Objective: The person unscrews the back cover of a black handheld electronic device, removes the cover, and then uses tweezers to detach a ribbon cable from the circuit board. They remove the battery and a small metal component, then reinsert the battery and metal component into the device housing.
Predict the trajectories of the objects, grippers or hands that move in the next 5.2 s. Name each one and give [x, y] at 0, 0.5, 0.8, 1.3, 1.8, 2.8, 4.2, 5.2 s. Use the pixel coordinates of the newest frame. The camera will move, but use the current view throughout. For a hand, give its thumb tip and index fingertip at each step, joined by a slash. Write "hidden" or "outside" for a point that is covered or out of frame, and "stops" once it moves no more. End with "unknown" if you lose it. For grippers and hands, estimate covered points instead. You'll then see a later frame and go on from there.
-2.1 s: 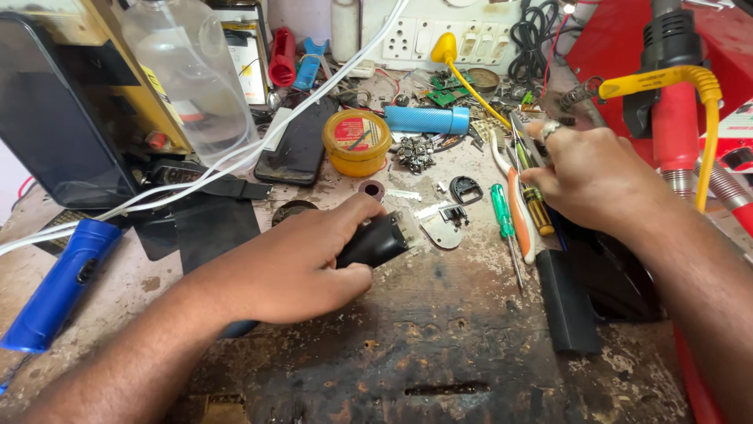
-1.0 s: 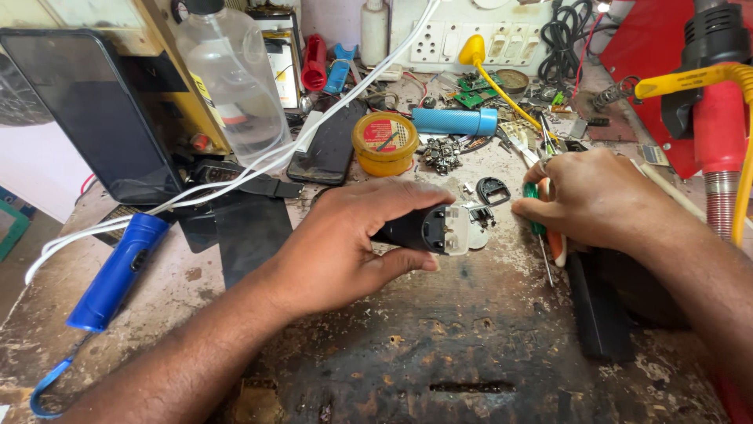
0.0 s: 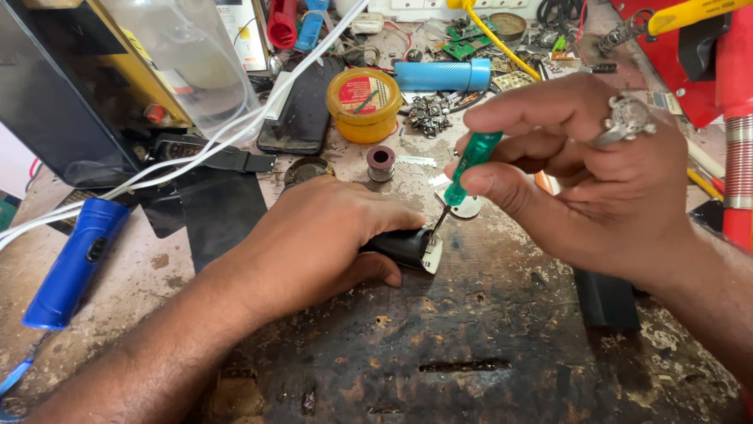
green-handled screwdriver: [461, 179] [452, 181] [456, 193] [447, 183] [445, 198] [446, 189] [445, 189] [439, 213]
right hand: [491, 184]/[493, 134] [458, 206]/[464, 136] [455, 170]/[462, 145] [470, 168]/[440, 117] [443, 178]/[435, 146] [473, 171]/[445, 118] [468, 188]/[441, 108] [436, 256]/[430, 175]

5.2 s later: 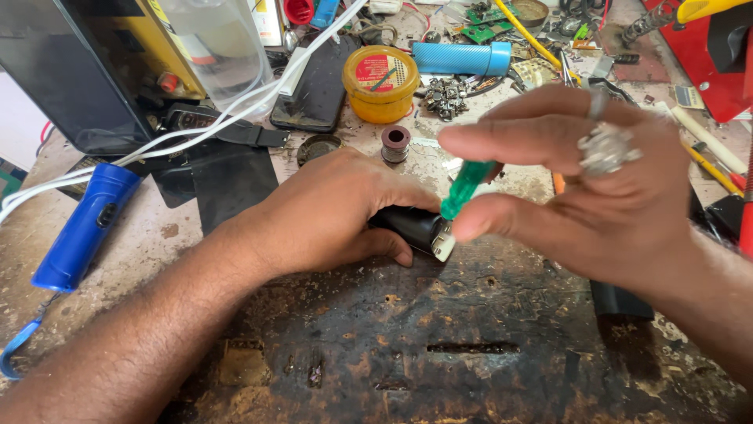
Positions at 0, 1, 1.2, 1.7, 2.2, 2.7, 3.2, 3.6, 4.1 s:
black trimmer body with green circuit board: [404, 223] [401, 218] [399, 218] [402, 218] [404, 219] [401, 219] [408, 217] [433, 198] [425, 178]
black trimmer cover with white inside: [412, 239] [411, 238] [409, 237] [412, 237] [412, 236] [410, 235] [416, 231] [439, 206] [428, 179]
green-handled screwdriver: [461, 191] [452, 220] [452, 198] [451, 217] [466, 186] [467, 182] [530, 105] [582, 66] [589, 66]
left hand: [411, 266]/[441, 213] [412, 268]/[430, 216] [414, 267]/[437, 209] [415, 265]/[435, 207] [416, 263]/[438, 208] [416, 262]/[434, 206] [414, 256]/[444, 191] [430, 194]/[423, 175] [420, 156]/[401, 164]
right hand: [462, 226]/[464, 143] [476, 233]/[448, 186] [488, 233]/[461, 176] [488, 241]/[448, 200] [494, 198]/[458, 135] [493, 202]/[465, 137] [561, 88]/[567, 26] [640, 34]/[629, 39] [655, 40]/[635, 36]

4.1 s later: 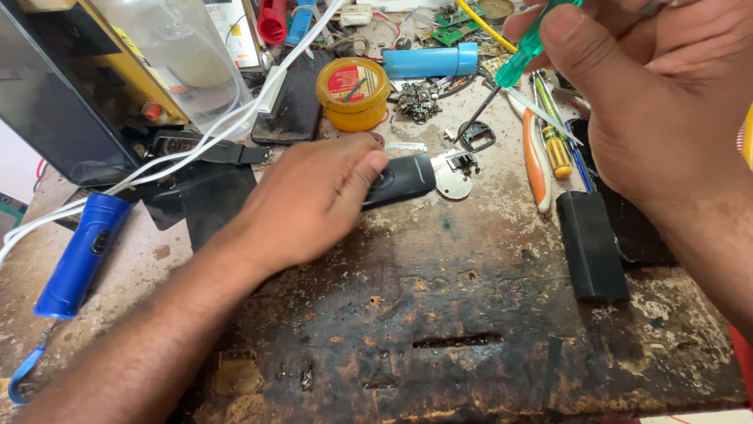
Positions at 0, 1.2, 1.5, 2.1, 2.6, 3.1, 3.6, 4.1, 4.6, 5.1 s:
black trimmer body with green circuit board: [388, 183] [392, 229] [379, 229] [356, 201] [357, 209] [371, 207] [370, 174] [330, 165] [341, 149] [353, 152]
black trimmer cover with white inside: [392, 183] [395, 242] [386, 244] [371, 219] [375, 225] [386, 219] [383, 184] [341, 175] [357, 147] [369, 150]
green-handled screwdriver: [514, 68] [463, 110] [430, 143] [455, 177] [441, 193] [438, 172] [451, 148] [459, 128] [505, 100] hidden
left hand: [380, 162]/[366, 170] [383, 260]/[394, 213] [383, 265]/[390, 215] [384, 237]/[381, 190] [383, 245]/[386, 199] [391, 237]/[384, 186] [376, 192]/[363, 160] [356, 143]/[341, 75] [365, 149]/[338, 79] [370, 147]/[344, 72]
right hand: [566, 41]/[550, 37] [475, 84]/[474, 35] [453, 132]/[451, 75] [448, 204]/[435, 186] [435, 208]/[408, 184] [424, 190]/[407, 161] [430, 160]/[421, 145] [445, 142]/[440, 127] [496, 65]/[499, 37] [432, 156]/[424, 87]

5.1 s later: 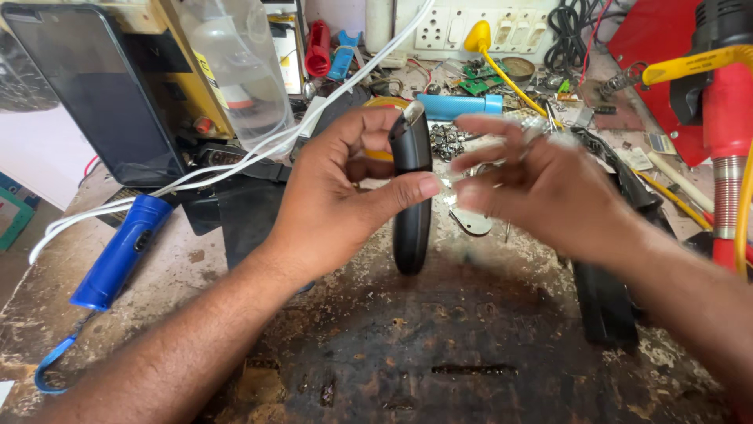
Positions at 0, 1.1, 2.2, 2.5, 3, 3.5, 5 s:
black trimmer body with green circuit board: [409, 188] [429, 195] [422, 179] [421, 182] [416, 187] [426, 176] [416, 191]
black trimmer cover with white inside: [425, 188] [445, 190] [441, 176] [438, 179] [433, 184] [444, 173] [435, 190]
left hand: [428, 186]/[409, 120] [441, 203]/[442, 168] [429, 234]/[381, 113] [425, 239]/[387, 98] [418, 229]/[384, 104] [444, 230]/[379, 109] [421, 213]/[391, 111]
right hand: [473, 198]/[467, 136] [441, 246]/[467, 95] [444, 252]/[450, 98] [447, 259]/[442, 113] [446, 268]/[440, 138] [457, 246]/[452, 118] [443, 263]/[438, 143]

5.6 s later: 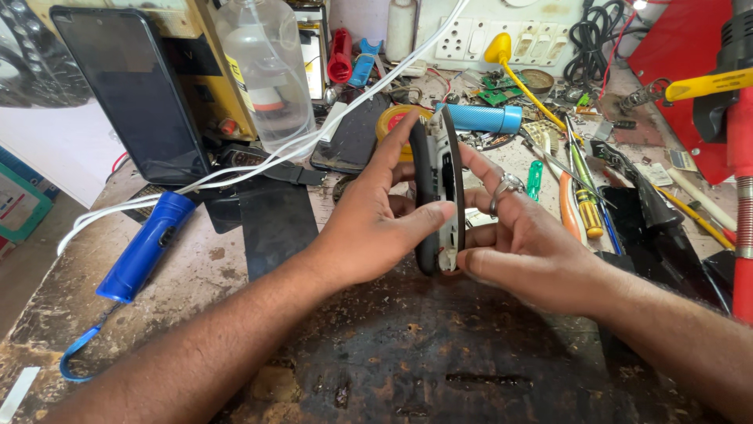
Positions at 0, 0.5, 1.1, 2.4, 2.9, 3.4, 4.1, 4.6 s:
black trimmer body with green circuit board: [427, 194] [416, 200] [405, 188] [408, 158] [423, 163] [421, 163] [430, 162] [431, 161]
black trimmer cover with white inside: [453, 192] [453, 184] [457, 170] [399, 261] stops
left hand: [442, 214]/[404, 114] [413, 203]/[421, 127] [400, 190]/[407, 117] [390, 129]/[355, 53] [406, 143]/[380, 61] [425, 173]/[380, 63] [443, 215]/[377, 70] [434, 208]/[383, 70]
right hand: [463, 260]/[451, 145] [476, 241]/[458, 143] [492, 212]/[487, 131] [455, 239]/[445, 221] [461, 247]/[450, 191] [461, 250]/[449, 197] [463, 251]/[446, 201] [463, 253]/[449, 206]

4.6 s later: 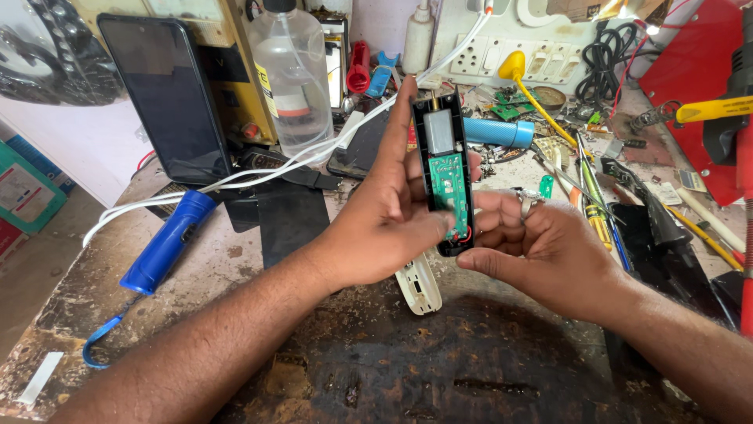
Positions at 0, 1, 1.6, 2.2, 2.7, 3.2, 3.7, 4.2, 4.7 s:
black trimmer body with green circuit board: [445, 173] [386, 139] [455, 230] [459, 261] [465, 293] [465, 287] [465, 249] stops
metal tweezers: [562, 175] [562, 175] [562, 175] hidden hidden [563, 176] [589, 143] [521, 188] [514, 201]
left hand: [446, 218]/[404, 86] [406, 135]/[334, 54] [457, 198]/[430, 155] [454, 228]/[456, 182] [463, 249]/[469, 206] [513, 358]/[462, 248] [472, 297]/[444, 205] [471, 303]/[437, 258] [464, 300]/[433, 262]
right hand: [471, 263]/[459, 217] [439, 298]/[416, 255] [464, 294]/[475, 251] [524, 202]/[515, 178] [529, 201]/[528, 184] [569, 188]/[580, 165] [597, 141]/[564, 125] [508, 204]/[496, 206] [497, 218]/[506, 204]

